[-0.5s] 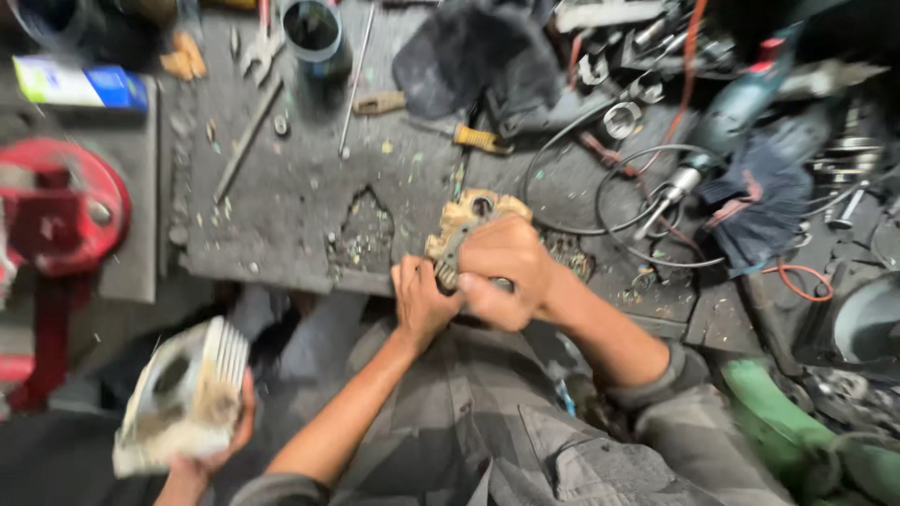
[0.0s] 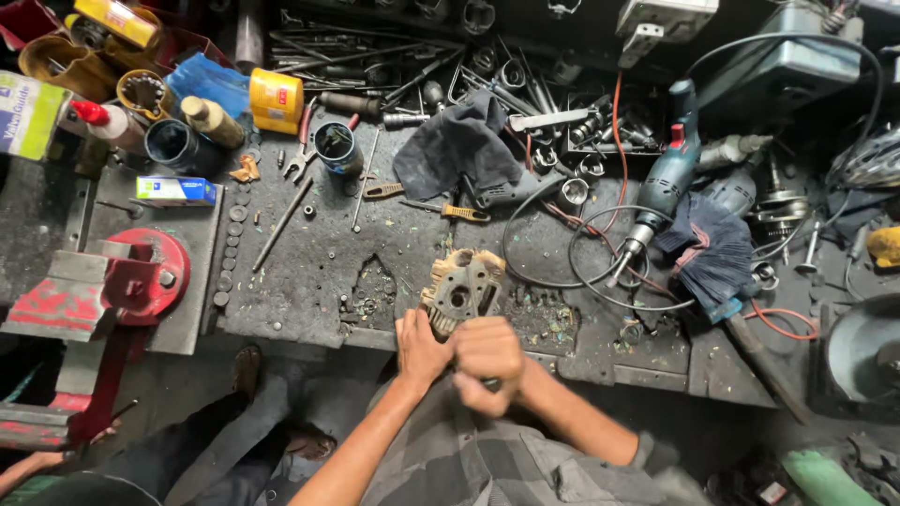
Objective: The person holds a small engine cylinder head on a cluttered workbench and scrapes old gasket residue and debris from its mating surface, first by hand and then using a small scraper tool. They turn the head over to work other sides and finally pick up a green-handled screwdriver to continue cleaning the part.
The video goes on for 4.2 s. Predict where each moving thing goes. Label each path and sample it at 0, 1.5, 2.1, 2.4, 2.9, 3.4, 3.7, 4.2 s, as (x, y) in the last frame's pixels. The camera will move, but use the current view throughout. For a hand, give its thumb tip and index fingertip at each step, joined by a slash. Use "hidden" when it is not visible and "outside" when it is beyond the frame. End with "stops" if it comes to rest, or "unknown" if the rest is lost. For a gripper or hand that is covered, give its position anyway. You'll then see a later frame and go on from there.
small finned engine cylinder head: (463, 291) (539, 343) (535, 341) (501, 324) (480, 314) (488, 318) stops
green-handled screwdriver: (489, 379) (583, 318) (621, 321) (619, 321) (616, 337) (484, 320) (371, 308) (390, 291)
left hand: (462, 324)/(429, 309) (520, 377)/(474, 292) (519, 374)/(491, 286) (504, 357)/(486, 284) (447, 298)/(430, 261) (484, 345)/(492, 315) (373, 330)/(391, 304) (374, 304)/(400, 278)
right hand: (463, 380)/(481, 375) (631, 322)/(621, 332) (727, 374)/(692, 374) (699, 346)/(677, 357) (593, 326)/(589, 337) (516, 340)/(514, 305) (520, 287)/(520, 276) (517, 228)/(522, 220)

